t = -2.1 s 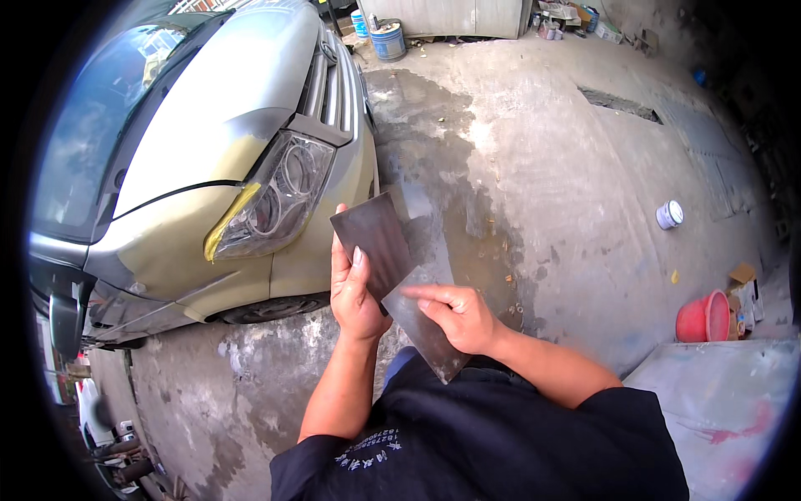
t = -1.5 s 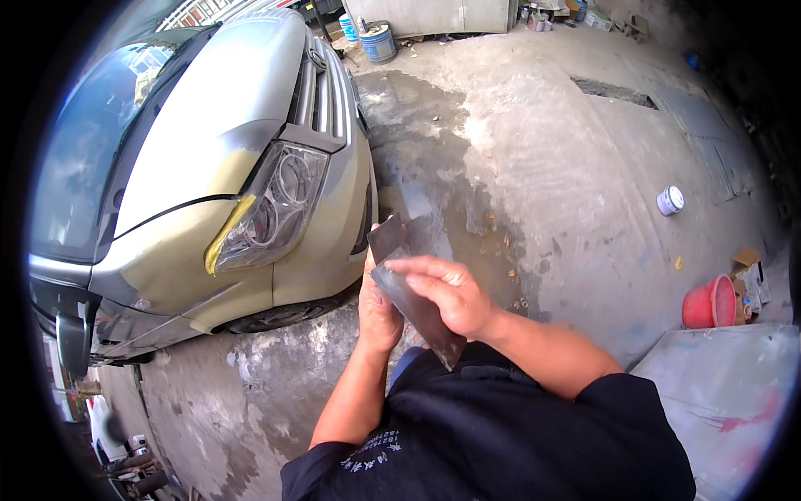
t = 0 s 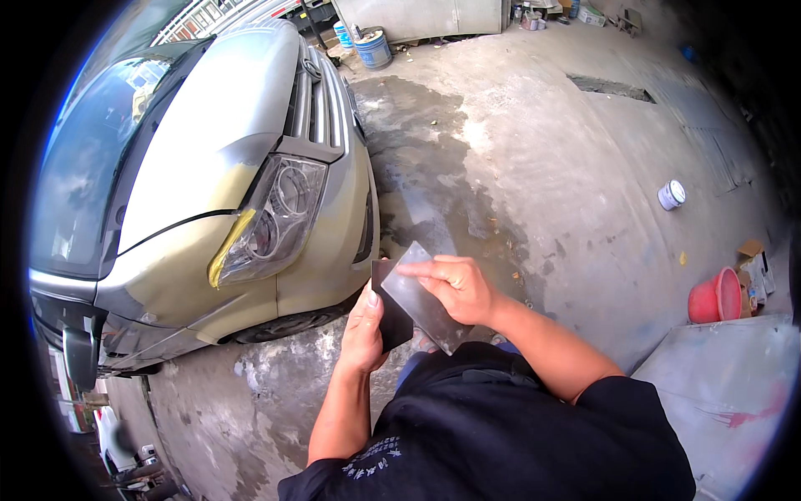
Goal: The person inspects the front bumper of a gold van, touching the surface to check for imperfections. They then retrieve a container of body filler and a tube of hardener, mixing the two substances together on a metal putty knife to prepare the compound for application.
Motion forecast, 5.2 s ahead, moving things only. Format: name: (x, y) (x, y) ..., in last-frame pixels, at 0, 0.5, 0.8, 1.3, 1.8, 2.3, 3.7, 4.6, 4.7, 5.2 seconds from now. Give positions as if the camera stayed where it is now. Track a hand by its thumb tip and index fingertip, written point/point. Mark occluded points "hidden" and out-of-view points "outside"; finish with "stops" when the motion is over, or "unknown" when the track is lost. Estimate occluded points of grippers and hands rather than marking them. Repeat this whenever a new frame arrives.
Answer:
dark steel putty scraper: (392, 313) (385, 304) (394, 314) (385, 311) (385, 299) (385, 308) (420, 330) (413, 290) (414, 290) (471, 259)
smudged steel putty scraper: (425, 298) (427, 301) (442, 281) (454, 292) (434, 326) (451, 323) (402, 254) (440, 269) (443, 275) (550, 274)
left hand: (374, 291)/(390, 262) (379, 295)/(394, 270) (378, 294)/(403, 279) (363, 292)/(387, 275) (380, 300)/(382, 272) (372, 299)/(376, 274) (415, 320)/(411, 311) (407, 288)/(395, 275) (410, 286)/(397, 273) (474, 257)/(461, 235)
right hand: (425, 276)/(404, 265) (428, 288)/(406, 278) (443, 267)/(422, 259) (452, 278)/(434, 267) (430, 300)/(414, 288) (448, 303)/(428, 289) (410, 279)/(418, 272) (463, 283)/(455, 247) (466, 287)/(454, 255) (556, 284)/(555, 266)

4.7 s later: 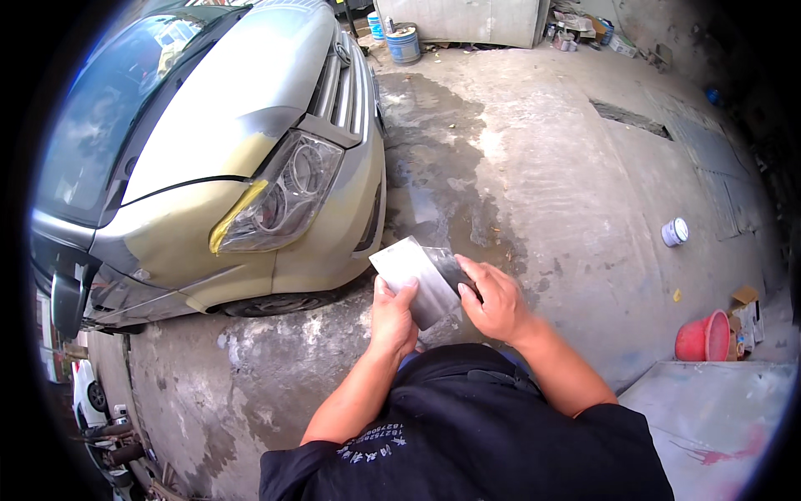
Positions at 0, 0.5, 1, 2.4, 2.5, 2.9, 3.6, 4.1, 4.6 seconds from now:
dark steel putty scraper: (416, 283) (476, 261) (582, 280) (634, 189) (635, 185) (637, 165) (679, 177) (685, 209) (717, 193)
smudged steel putty scraper: (448, 272) (549, 287) (612, 329) (663, 192) (664, 187) (670, 167) (667, 152) (671, 197) (688, 199)
left hand: (412, 279)/(401, 265) (481, 260)/(471, 236) (588, 282)/(585, 259) (646, 178)/(642, 184) (646, 173)/(642, 179) (650, 157)/(647, 161) (671, 156)/(668, 158) (675, 196)/(668, 191) (688, 198)/(676, 183)
right hand: (468, 287)/(462, 254) (554, 298)/(555, 280) (618, 320)/(614, 320) (666, 187)/(668, 194) (667, 182)/(669, 190) (675, 164)/(676, 171) (669, 147)/(672, 156) (697, 181)/(690, 175) (723, 191)/(715, 186)

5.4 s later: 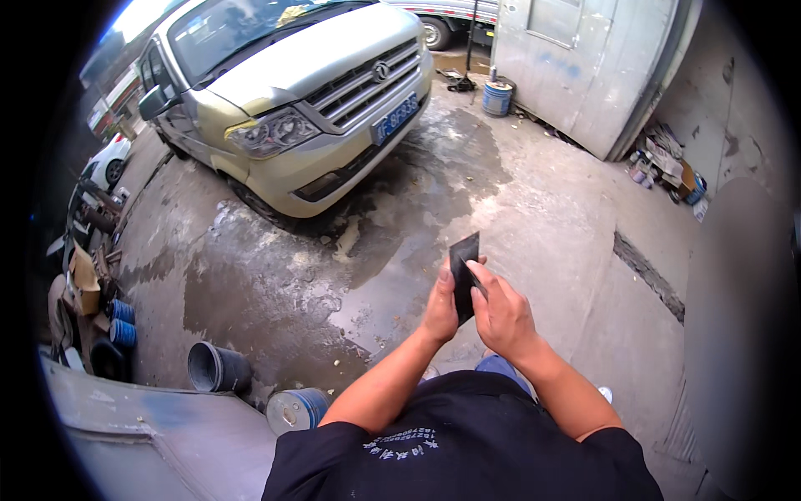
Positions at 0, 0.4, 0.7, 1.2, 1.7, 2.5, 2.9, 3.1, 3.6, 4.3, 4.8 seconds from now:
dark steel putty scraper: (477, 281) (466, 277) (465, 276) (482, 277) (490, 296) (480, 294) (495, 269) (470, 285) (477, 266) (465, 279) (461, 281)
smudged steel putty scraper: (463, 272) (466, 254) (471, 246) (454, 267) (464, 258) (467, 251) (458, 274) (462, 249) (458, 263) (467, 251) (466, 254)
left hand: (435, 268)/(467, 246) (432, 260)/(473, 246) (429, 257)/(472, 246) (432, 255)/(469, 249) (438, 251)/(480, 253) (440, 245)/(475, 247) stops
right hand: (478, 294)/(473, 264) (480, 291)/(476, 258) (480, 285)/(476, 254) (487, 270)/(486, 242) (496, 275)/(496, 253) (486, 277)/(487, 254) (493, 259)/(495, 236) (484, 268)/(486, 246) (482, 264)/(483, 242) (478, 273)/(479, 249) (473, 277)/(472, 249)

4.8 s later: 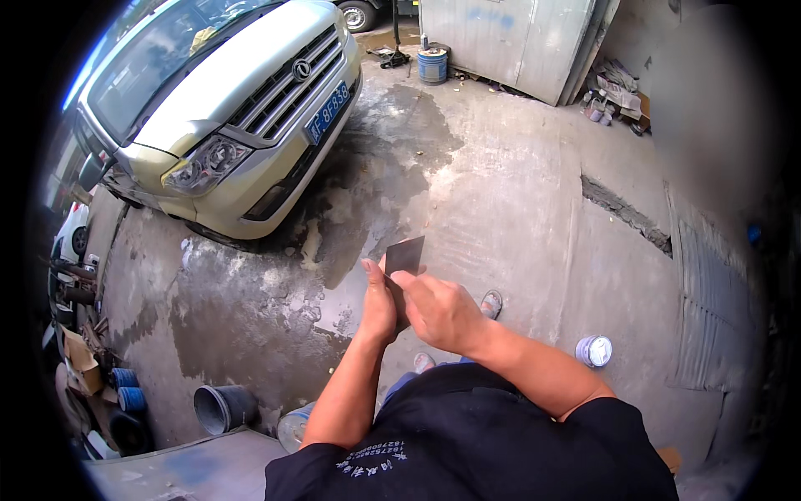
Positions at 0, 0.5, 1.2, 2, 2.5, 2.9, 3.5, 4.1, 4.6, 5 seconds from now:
dark steel putty scraper: (399, 298) (410, 294) (434, 278) (420, 283) (407, 295) (438, 254) (447, 269) (460, 287) (447, 298) (438, 293)
smudged steel putty scraper: (404, 261) (402, 252) (395, 275) (396, 288) (397, 263) (404, 293) (422, 313) (402, 290) stops
left hand: (364, 261)/(411, 249) (363, 261)/(415, 250) (362, 256)/(409, 246) (367, 257)/(409, 250) (365, 258)/(408, 261) (378, 263)/(415, 261) (423, 295)/(427, 291) (395, 277)/(390, 271) (404, 281)/(400, 259) (407, 285)/(404, 257)
right hand: (413, 289)/(403, 261) (419, 282)/(416, 256) (429, 263)/(426, 239) (422, 261)/(420, 237) (414, 272)/(411, 249) (436, 239)/(442, 215) (431, 271)/(433, 265) (456, 271)/(463, 257) (441, 282)/(454, 262) (434, 278)/(451, 259)

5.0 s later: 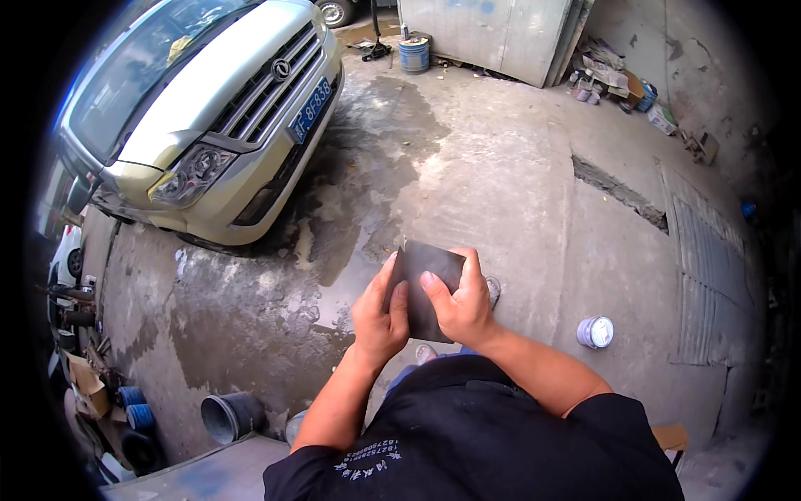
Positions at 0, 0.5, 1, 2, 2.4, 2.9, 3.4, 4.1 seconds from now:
dark steel putty scraper: (433, 291) (433, 299) (434, 300) (431, 298) (426, 277) (429, 285) (452, 261) (448, 253)
smudged steel putty scraper: (397, 286) (390, 281) (392, 282) (391, 282) (394, 302) (386, 289) (387, 298) (405, 324)
left hand: (401, 283)/(396, 255) (399, 280)/(391, 252) (398, 281)/(392, 253) (399, 282)/(394, 258) (397, 289)/(389, 260) (391, 285)/(385, 258) (369, 271)/(377, 270) (401, 295)/(399, 296)
right hand: (429, 275)/(444, 254) (429, 279)/(443, 257) (431, 282)/(444, 259) (427, 280)/(439, 257) (423, 261)/(435, 241) (425, 265)/(437, 245) (447, 243)/(452, 216) (439, 238)/(444, 251)

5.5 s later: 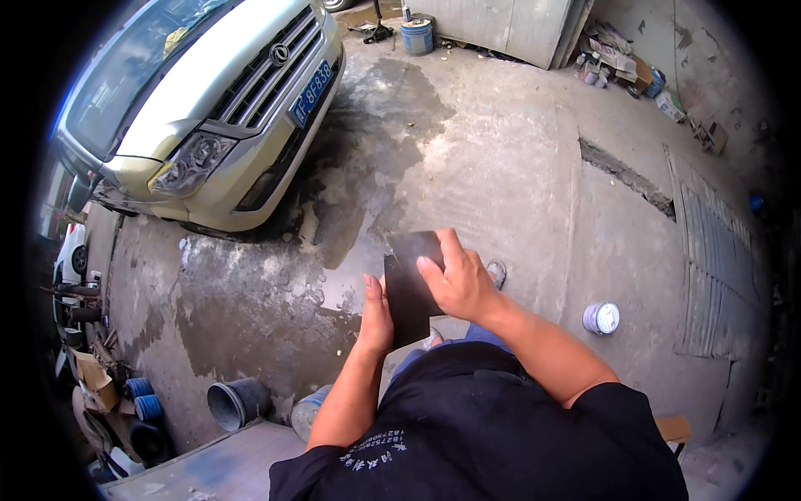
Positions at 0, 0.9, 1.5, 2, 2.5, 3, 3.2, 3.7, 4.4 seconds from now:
dark steel putty scraper: (419, 269) (388, 278) (400, 245) (414, 244) (414, 244) (419, 236) (436, 264) (453, 283) (453, 267)
smudged steel putty scraper: (404, 311) (389, 249) (392, 293) (395, 290) (400, 294) (415, 306) (415, 305) (409, 283) (420, 290)
left hand: (364, 271)/(415, 261) (362, 260)/(407, 252) (358, 257)/(405, 255) (359, 257)/(400, 250) (365, 256)/(409, 259) (410, 282)/(424, 274) (405, 279)/(418, 272) (400, 269)/(395, 259) (424, 279)/(419, 256)
right hand: (423, 263)/(428, 238) (402, 266)/(404, 241) (401, 257)/(403, 236) (412, 245)/(419, 221) (421, 235)/(433, 204) (418, 253)/(424, 249) (430, 270)/(436, 267) (453, 273)/(464, 262) (451, 266)/(463, 259)

